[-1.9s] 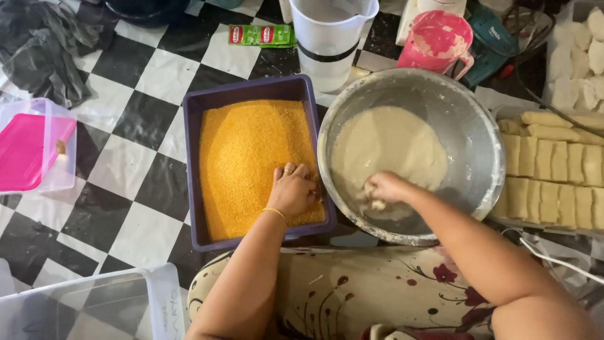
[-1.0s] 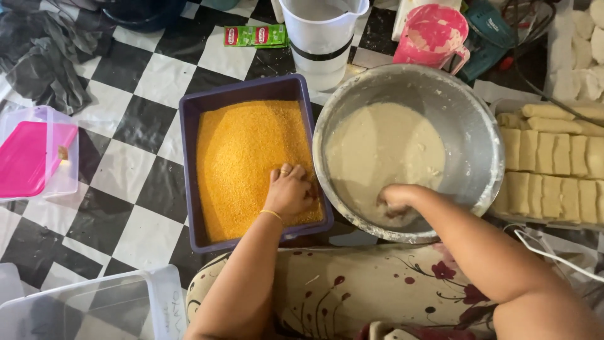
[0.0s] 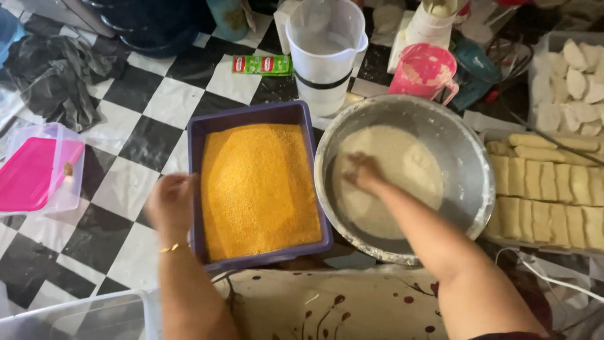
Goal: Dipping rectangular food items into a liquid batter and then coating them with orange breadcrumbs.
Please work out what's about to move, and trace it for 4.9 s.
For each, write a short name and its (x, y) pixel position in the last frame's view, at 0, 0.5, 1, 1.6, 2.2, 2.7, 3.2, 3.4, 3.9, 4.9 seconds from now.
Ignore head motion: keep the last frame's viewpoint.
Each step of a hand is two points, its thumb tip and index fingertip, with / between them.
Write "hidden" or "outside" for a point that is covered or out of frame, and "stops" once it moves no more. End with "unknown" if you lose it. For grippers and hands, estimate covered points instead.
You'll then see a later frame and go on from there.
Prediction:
large clear plastic container with writing: (83, 320) (83, 320) (83, 320) (83, 320) outside outside outside (95, 328) outside (114, 253)
left hand: (193, 182)/(186, 181) (186, 207)/(182, 208) (185, 189)/(178, 186) (134, 282)/(121, 286) (165, 320)/(144, 318) unknown
right hand: (341, 175)/(346, 156) (417, 229)/(427, 217) (352, 146)/(362, 135) (411, 180)/(410, 171) (372, 205)/(369, 204) (410, 177)/(427, 164) (375, 204)/(368, 205) (405, 166)/(406, 162) (341, 181)/(342, 184) (351, 195)/(357, 179)

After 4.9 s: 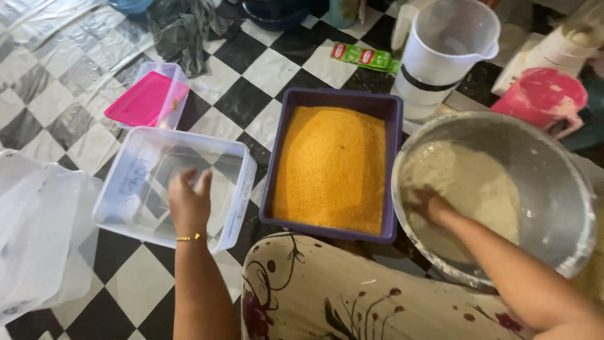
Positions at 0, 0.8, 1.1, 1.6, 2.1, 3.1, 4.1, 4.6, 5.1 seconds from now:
left hand: (210, 173)/(196, 172) (323, 149)/(319, 143) (328, 150)/(323, 144) (328, 150)/(324, 146) (332, 152)/(327, 149) (337, 154)/(331, 151) (340, 158)/(334, 153) stops
right hand: (407, 205)/(415, 192) (450, 163)/(466, 156) (410, 231)/(409, 228) (488, 204)/(498, 192) (398, 196)/(396, 190) (426, 231)/(433, 230) (460, 156)/(469, 149) (405, 224)/(405, 220) (520, 209)/(523, 205)

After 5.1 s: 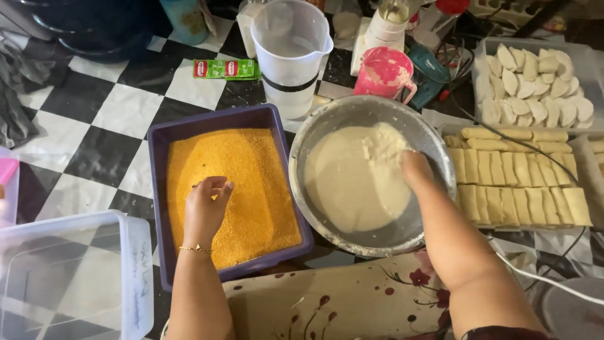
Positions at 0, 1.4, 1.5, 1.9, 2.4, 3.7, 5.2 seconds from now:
pink plastic mug with handle: (383, 75) (383, 75) (383, 75) (383, 75) (383, 75) (383, 75) (385, 60)
left hand: (230, 184)/(223, 181) (233, 186)/(226, 182) (233, 185)/(226, 182) (234, 186)/(227, 182) (238, 185)/(230, 181) (237, 186)/(229, 182) (398, 62)/(405, 74)
right hand: (402, 164)/(404, 160) (368, 200)/(377, 199) (360, 214)/(368, 215) (334, 209)/(332, 211) (371, 135)/(377, 131) (388, 168)/(399, 163) (330, 184)/(329, 184)

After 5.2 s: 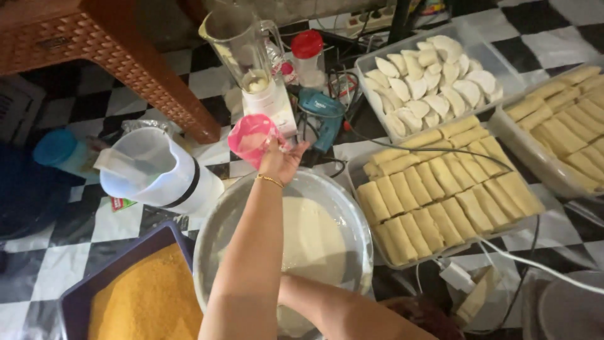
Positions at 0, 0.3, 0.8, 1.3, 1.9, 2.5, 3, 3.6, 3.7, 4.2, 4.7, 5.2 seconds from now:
pink plastic mug with handle: (257, 140) (246, 124) (246, 209) (254, 223) (257, 224) (261, 227) (257, 224) (216, 163) (211, 157) (213, 156) (209, 159) (210, 167)
left hand: (270, 136)/(285, 142) (254, 155)/(265, 168) (253, 259)/(243, 253) (256, 276)/(243, 274) (258, 277)/(243, 273) (261, 279)/(245, 275) (258, 278)/(241, 275) (221, 199)/(230, 194) (221, 187)/(229, 195) (218, 168)/(228, 177) (229, 196)/(233, 195) outside
right hand: (261, 284)/(266, 279) (281, 274)/(283, 275) (313, 247)/(316, 234) (283, 270)/(283, 256) (279, 257)/(277, 238) (283, 248)/(276, 260) (286, 250)/(299, 242) (295, 271)/(297, 261) (295, 257)/(298, 245) (296, 260)/(299, 236) (299, 269)/(304, 268) (269, 323)/(259, 301)

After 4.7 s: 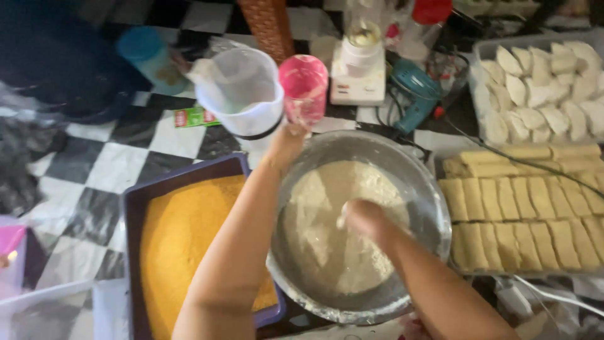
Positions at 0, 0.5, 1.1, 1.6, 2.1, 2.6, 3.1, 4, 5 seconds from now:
left hand: (306, 132)/(309, 133) (160, 279)/(156, 269) (165, 252)/(167, 250) (164, 253)/(167, 251) (170, 254)/(172, 252) (168, 257)/(170, 254) (170, 257)/(172, 254) stops
right hand: (349, 220)/(352, 221) (310, 255)/(304, 235) (352, 176)/(363, 172) (353, 276)/(348, 276) (311, 198)/(313, 189) (382, 216)/(394, 214) (303, 276)/(314, 270) (276, 255)/(292, 238) (326, 281)/(341, 277)

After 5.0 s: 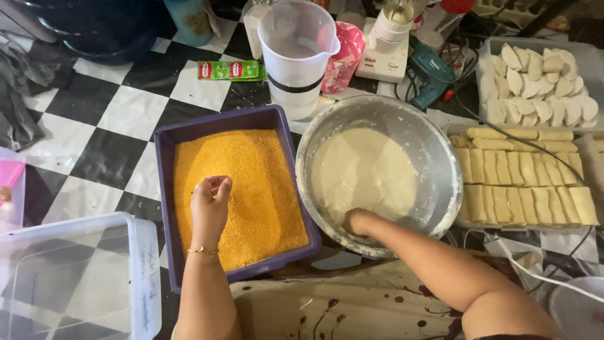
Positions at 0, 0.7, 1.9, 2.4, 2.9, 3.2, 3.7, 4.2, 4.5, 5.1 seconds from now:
left hand: (228, 180)/(226, 181) (166, 175)/(132, 179) (178, 177)/(175, 177) (182, 177)/(179, 177) (188, 177)/(184, 176) stops
right hand: (342, 230)/(352, 228) (350, 141)/(362, 135) (358, 221)/(368, 222) (363, 170)/(363, 166) (315, 174)/(322, 162) (336, 228)/(332, 224) (378, 167)/(390, 156) (344, 231)/(350, 230) (373, 176)/(372, 177) (348, 232)/(357, 228)

